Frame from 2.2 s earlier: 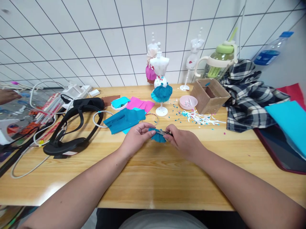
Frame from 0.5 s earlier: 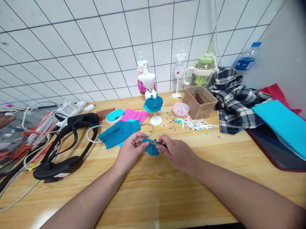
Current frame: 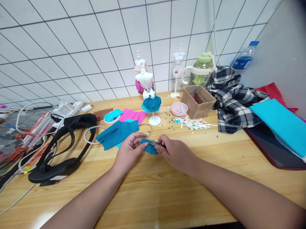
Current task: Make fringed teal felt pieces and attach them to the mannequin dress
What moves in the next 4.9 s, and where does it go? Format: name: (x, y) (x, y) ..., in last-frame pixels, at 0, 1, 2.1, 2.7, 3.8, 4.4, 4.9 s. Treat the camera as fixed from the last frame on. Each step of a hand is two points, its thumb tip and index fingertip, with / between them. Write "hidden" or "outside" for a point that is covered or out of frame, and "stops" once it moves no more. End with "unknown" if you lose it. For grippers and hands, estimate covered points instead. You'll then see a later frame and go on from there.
small pleated teal fabric piece: (150, 148) (151, 148) (150, 149) (152, 151) (153, 152) stops
left hand: (150, 142)/(146, 137) (149, 143)/(146, 136) (149, 143)/(146, 135) (151, 145)/(147, 133) (152, 147)/(148, 132) stops

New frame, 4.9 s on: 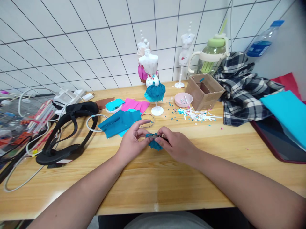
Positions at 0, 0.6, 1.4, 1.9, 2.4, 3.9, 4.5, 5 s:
small pleated teal fabric piece: (155, 143) (155, 143) (154, 140) (154, 146) hidden (157, 155) stops
black-handled thread snips: (159, 135) (160, 136) (165, 126) (165, 131) (167, 128) (174, 123) stops
thin tape roll: (146, 120) (146, 120) (146, 120) (146, 120) (146, 120) (146, 120) (149, 127) (153, 132)
right hand: (156, 139)/(158, 139) (156, 138)/(159, 138) (162, 129)/(163, 128) (157, 137)/(160, 139) (160, 132)/(161, 136) (161, 141)/(159, 144) (160, 136)/(156, 125) (159, 132)/(156, 128)

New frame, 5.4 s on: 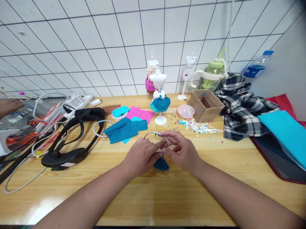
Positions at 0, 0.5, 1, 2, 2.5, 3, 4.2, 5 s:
thin tape roll: (156, 141) (152, 138) (152, 140) (151, 138) (148, 139) (152, 144) (149, 136) (149, 136)
short white tape strip: hidden hidden hidden hidden hidden (159, 152) (161, 147) (161, 141)
left hand: (161, 154)/(165, 145) (155, 152)/(163, 148) (157, 153)/(161, 151) (156, 152)/(162, 146) (153, 149)/(152, 154) (153, 150)/(152, 160) (160, 148)/(160, 150) (159, 148)/(164, 145)
right hand: (162, 150)/(162, 136) (162, 149)/(164, 140) (162, 150)/(167, 149) (163, 146)/(170, 144) (165, 147)/(164, 148) (166, 153)/(163, 157) (165, 146)/(166, 149) (165, 146)/(163, 144)

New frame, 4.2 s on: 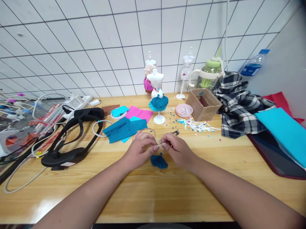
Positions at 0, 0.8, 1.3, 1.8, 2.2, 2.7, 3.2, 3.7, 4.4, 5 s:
left hand: (158, 146)/(158, 148) (157, 146)/(162, 143) (158, 147)/(164, 147) (160, 147)/(163, 151) (159, 148)/(163, 150) (158, 149)/(161, 155) (153, 146)/(158, 149) (154, 147)/(160, 148) (153, 147)/(157, 149) (155, 146)/(159, 150)
right hand: (163, 144)/(164, 147) (162, 145)/(161, 143) (161, 147)/(160, 147) (162, 147)/(161, 147) (162, 147)/(160, 147) (162, 147)/(164, 149) (161, 149)/(156, 147) (161, 146)/(158, 145) (160, 152)/(154, 148) (160, 148)/(158, 147)

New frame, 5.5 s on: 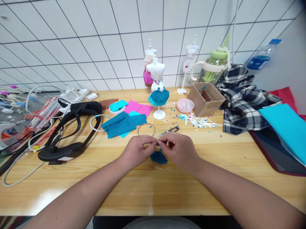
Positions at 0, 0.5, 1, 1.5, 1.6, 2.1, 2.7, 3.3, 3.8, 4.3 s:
short white tape strip: (157, 142) (154, 140) (158, 141) (160, 139) (160, 139) (156, 139) (152, 138) (154, 139) (154, 139) (156, 139)
left hand: (156, 143)/(161, 146) (155, 141)/(159, 144) (157, 145)/(163, 145) (159, 144)/(161, 144) (158, 142)/(162, 142) (155, 140)/(157, 141) (151, 138)/(155, 140) (154, 140)/(154, 142) (152, 140)/(157, 142) (157, 142)/(159, 142)
right hand: (161, 143)/(158, 144) (160, 145)/(154, 142) (162, 142)/(159, 142) (165, 136)/(164, 137) (163, 137)/(162, 138) (159, 142)/(156, 141) (159, 145)/(152, 139) (159, 146)/(153, 140) (160, 145)/(154, 140) (161, 142)/(156, 141)

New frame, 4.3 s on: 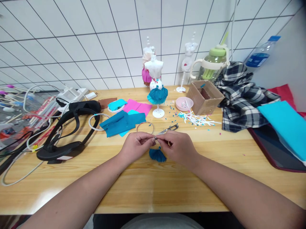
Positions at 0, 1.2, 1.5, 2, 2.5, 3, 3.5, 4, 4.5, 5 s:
small pleated teal fabric piece: (157, 155) (157, 155) (157, 155) (157, 155) (157, 155) (157, 155) (157, 155) (158, 155) (157, 145) (155, 141)
left hand: (156, 140)/(158, 140) (154, 143)/(156, 145) (154, 144)/(158, 144) (155, 143)/(159, 143) (153, 140)/(157, 139) (154, 141)/(159, 141) (155, 141)/(159, 140) (156, 150)/(154, 149) (159, 142)/(157, 140) (156, 139)/(154, 138)
right hand: (160, 141)/(155, 139) (160, 142)/(158, 141) (162, 141)/(161, 141) (180, 119)/(180, 121) (185, 116)/(182, 115) (158, 137)/(156, 135) (161, 137)/(161, 140) (160, 140)/(161, 119) (158, 139)/(173, 109) (161, 138)/(161, 132)

